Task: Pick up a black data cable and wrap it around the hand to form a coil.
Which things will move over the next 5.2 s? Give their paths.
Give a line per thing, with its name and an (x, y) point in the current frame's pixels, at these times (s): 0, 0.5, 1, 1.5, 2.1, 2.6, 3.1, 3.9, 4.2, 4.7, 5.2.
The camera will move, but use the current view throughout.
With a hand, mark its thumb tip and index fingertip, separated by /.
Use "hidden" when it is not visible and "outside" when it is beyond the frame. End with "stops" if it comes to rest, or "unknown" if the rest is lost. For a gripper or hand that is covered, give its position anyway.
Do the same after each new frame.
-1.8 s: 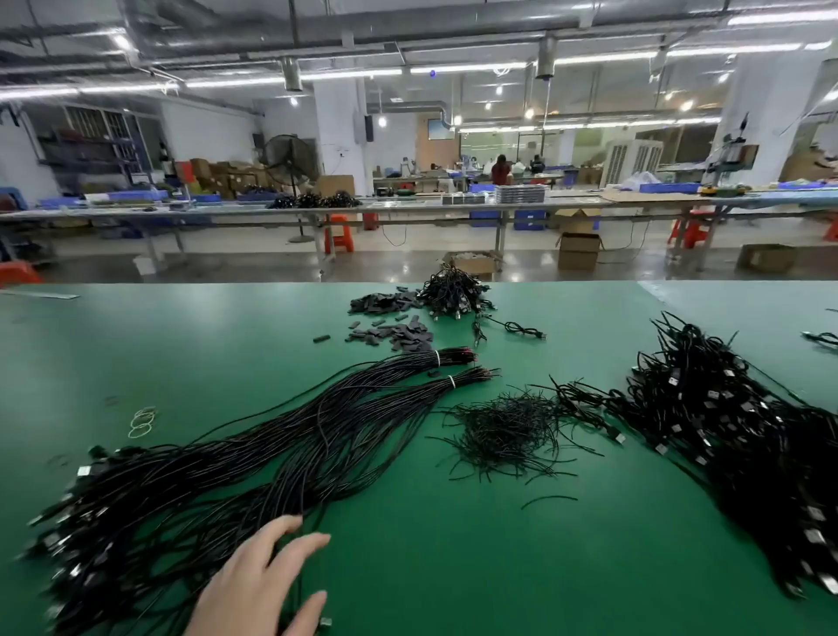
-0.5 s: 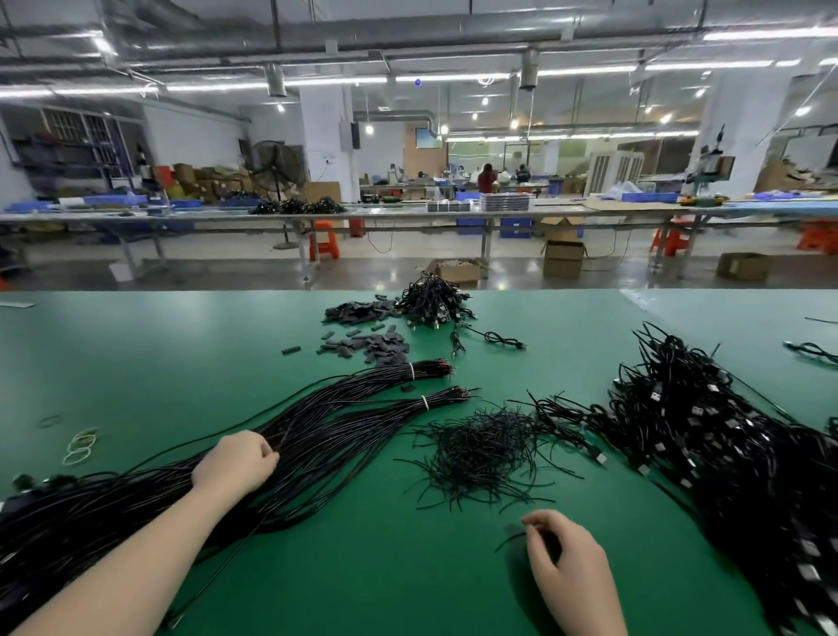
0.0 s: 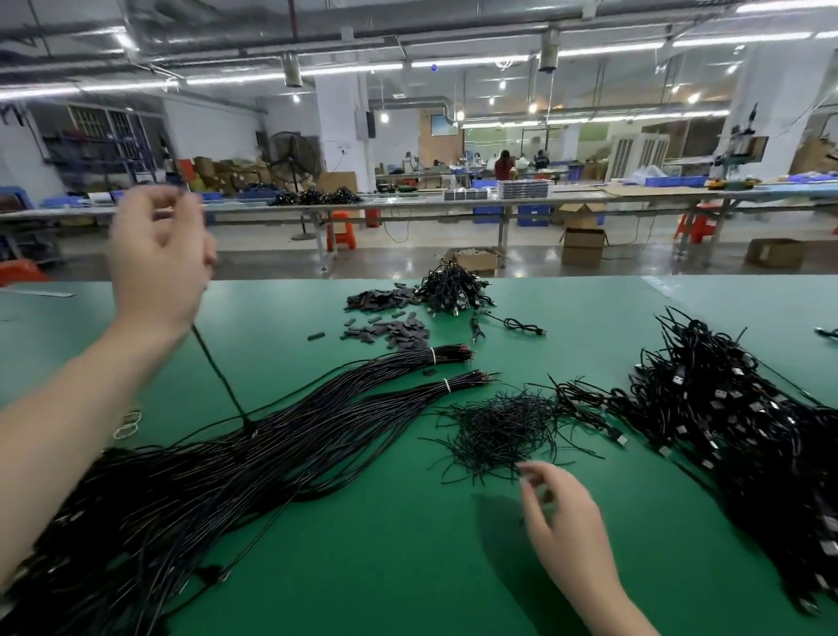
black USB data cable: (199, 338) (489, 331) (602, 415) (533, 472) (483, 425) (471, 393) (480, 388) (479, 383) (497, 395) (519, 418) (546, 514)
left hand: (187, 187)/(190, 195) (476, 378)/(490, 395) (462, 399)/(470, 400) (481, 348)/(503, 352) (506, 371)/(511, 410) (474, 329)/(518, 352) (472, 327)/(526, 336) (461, 334)/(487, 345) (499, 349)/(515, 374) (489, 381)/(482, 376) (543, 519)/(541, 476)
right hand: (518, 487)/(512, 471) (525, 192)/(485, 253) (828, 429)/(774, 462) (510, 416)/(510, 447) (499, 446)/(526, 474) (488, 445)/(490, 483) (495, 438)/(481, 472) (498, 421)/(496, 458) (491, 418)/(490, 398) (522, 431)/(510, 447) (537, 499)/(546, 539)

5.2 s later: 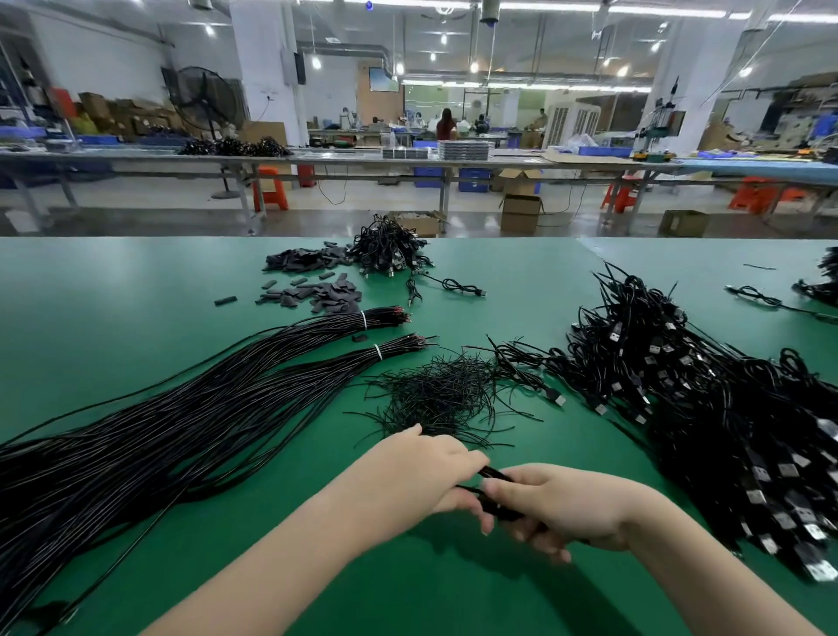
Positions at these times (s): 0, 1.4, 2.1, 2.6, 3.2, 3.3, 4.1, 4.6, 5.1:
black USB data cable: (484, 492) (404, 322) (409, 321) (435, 340) (468, 364) (471, 363) (455, 325) (441, 316) (448, 319)
black twist tie: hidden (483, 442) (501, 419) (451, 348) (467, 364) (471, 367) (459, 333) (445, 326) (449, 328)
left hand: (481, 498)/(479, 448) (403, 312)/(414, 346) (407, 318)/(416, 354) (433, 336)/(430, 372) (474, 363)/(440, 390) (476, 366)/(438, 393) (446, 302)/(458, 351) (428, 298)/(442, 341) (440, 304)/(458, 344)
right hand: (474, 477)/(484, 522) (484, 434)/(490, 438) (508, 408)/(507, 416) (456, 351)/(450, 342) (463, 356)/(471, 352) (472, 360)/(481, 364) (462, 314)/(464, 342) (455, 321)/(450, 338) (449, 331)/(446, 334)

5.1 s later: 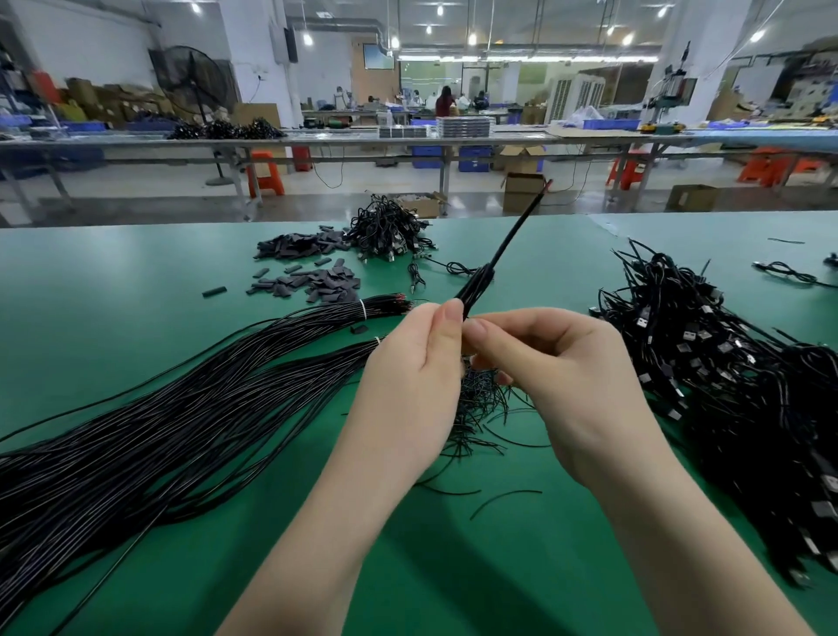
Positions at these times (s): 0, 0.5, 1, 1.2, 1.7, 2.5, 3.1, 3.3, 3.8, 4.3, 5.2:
black USB data cable: (463, 312) (466, 330) (455, 327) (444, 343) (433, 351) (450, 346) (464, 339) (453, 331) (453, 330) (436, 325) (431, 318)
black twist tie: (465, 324) (471, 334) (465, 338) (458, 343) (453, 343) (476, 342) (488, 326) (470, 319) (472, 330) (456, 329) (450, 323)
left hand: (452, 294)/(476, 342) (471, 330)/(479, 293) (459, 328)/(457, 325) (455, 326)/(458, 348) (461, 337)/(470, 357) (491, 348)/(476, 328) (514, 351)/(490, 319) (481, 313)/(482, 350) (477, 330)/(466, 309) (456, 308)/(452, 316) (443, 307)/(444, 305)
right hand: (465, 328)/(461, 331) (466, 340)/(477, 351) (451, 346)/(462, 353) (454, 353)/(468, 363) (472, 338)/(463, 345) (506, 333)/(493, 304) (470, 340)/(475, 343) (486, 320)/(477, 315) (476, 341)/(451, 340) (466, 323)/(459, 322) (471, 305)/(457, 331)

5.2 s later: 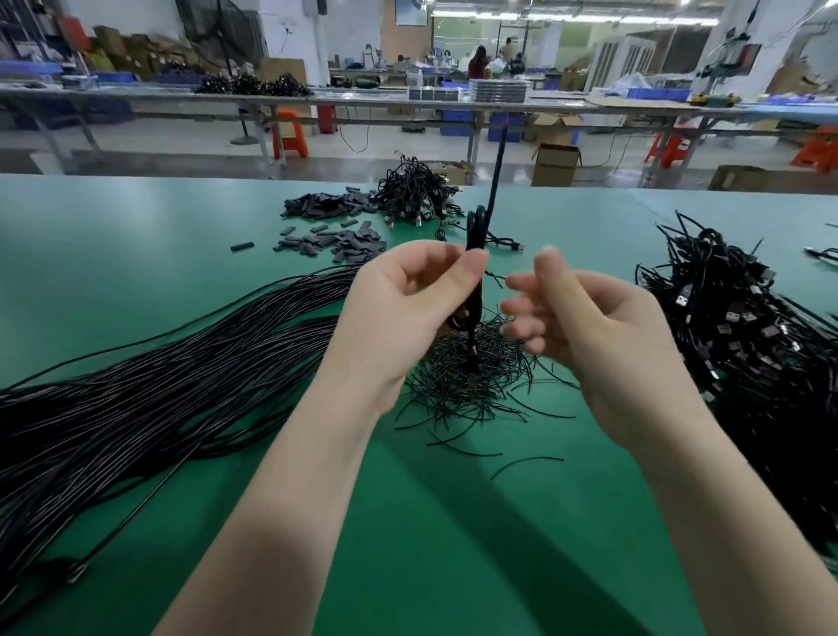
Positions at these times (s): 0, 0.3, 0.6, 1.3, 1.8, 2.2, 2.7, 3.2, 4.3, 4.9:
black USB data cable: (471, 273) (497, 279) (503, 280) (502, 294) (518, 298) (646, 363) (734, 358) hidden hidden hidden
black twist tie: (494, 277) (512, 280) (504, 272) (502, 290) (525, 292) (653, 359) hidden hidden hidden hidden
black USB data cable: hidden hidden hidden hidden hidden hidden hidden (327, 351) (339, 290) (534, 412)
left hand: (489, 258)/(488, 258) (510, 281)/(510, 262) (502, 260)/(519, 274) (501, 269)/(537, 286) (544, 299)/(540, 291) (527, 357)/(535, 358) (340, 346)/(346, 320) (329, 350)/(324, 352) (134, 446)/(148, 468) (446, 283)/(442, 266)
right hand: (520, 257)/(499, 286) (509, 285)/(503, 289) (535, 279)/(524, 260) (494, 289)/(520, 234) (521, 294)/(498, 270) (651, 340)/(644, 344) (729, 464)/(703, 397) (534, 384)/(526, 374) (629, 33)/(606, 73) unknown

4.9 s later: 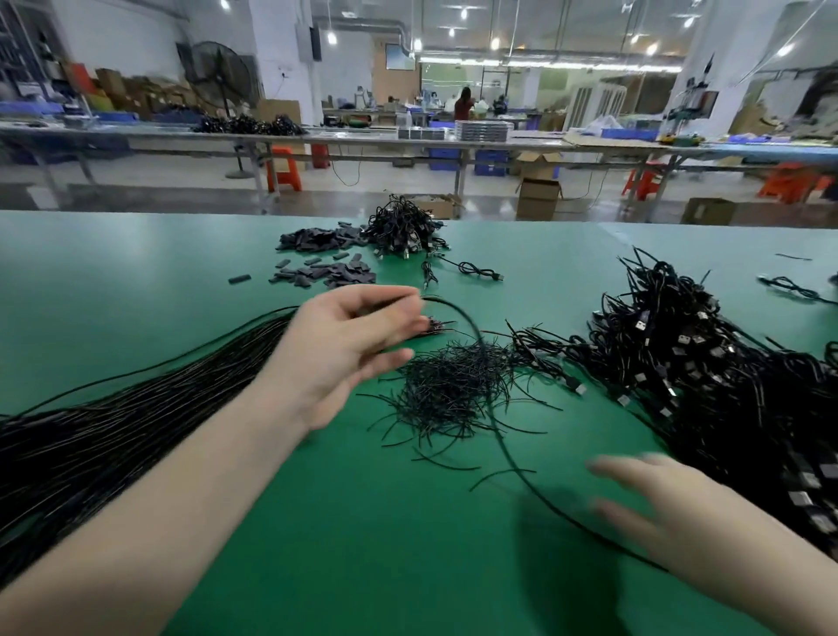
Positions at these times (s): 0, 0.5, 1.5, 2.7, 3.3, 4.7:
black USB data cable: (495, 420) (557, 317) (444, 385) (465, 368) (442, 363) (506, 427)
left hand: (421, 314)/(419, 300) (506, 285)/(497, 278) (446, 270)/(503, 289) (489, 335)/(515, 387) (469, 320)/(498, 377) (513, 425)/(521, 387)

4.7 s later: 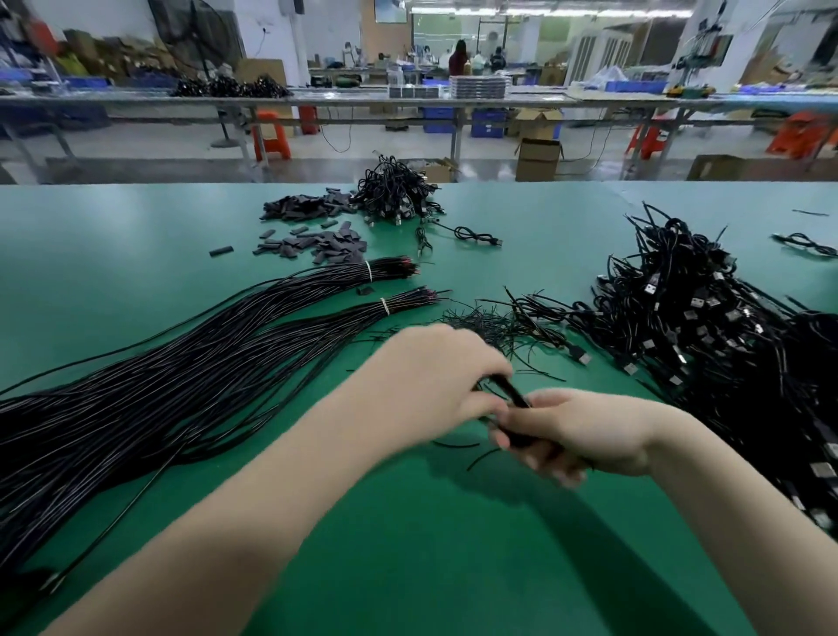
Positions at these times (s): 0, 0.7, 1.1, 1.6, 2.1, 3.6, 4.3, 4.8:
black USB data cable: (505, 404) (481, 503) (413, 312) (438, 310) (477, 326) (456, 274) (472, 277) (457, 292)
black twist tie: hidden (444, 445) (444, 445) (461, 371) (484, 326) (471, 285) (472, 287) (488, 297)
left hand: (512, 401)/(522, 360) (493, 508)/(454, 514) (419, 294)/(420, 336) (444, 296)/(437, 335) (485, 325)/(458, 352) (447, 255)/(463, 300) (465, 244)/(479, 304) (490, 276)/(488, 278)
right hand: (486, 415)/(504, 444) (472, 503)/(492, 538) (459, 438)/(468, 413) (462, 373)/(461, 376) (494, 322)/(484, 324) (475, 284)/(478, 301) (485, 293)/(468, 285) (467, 302)/(479, 312)

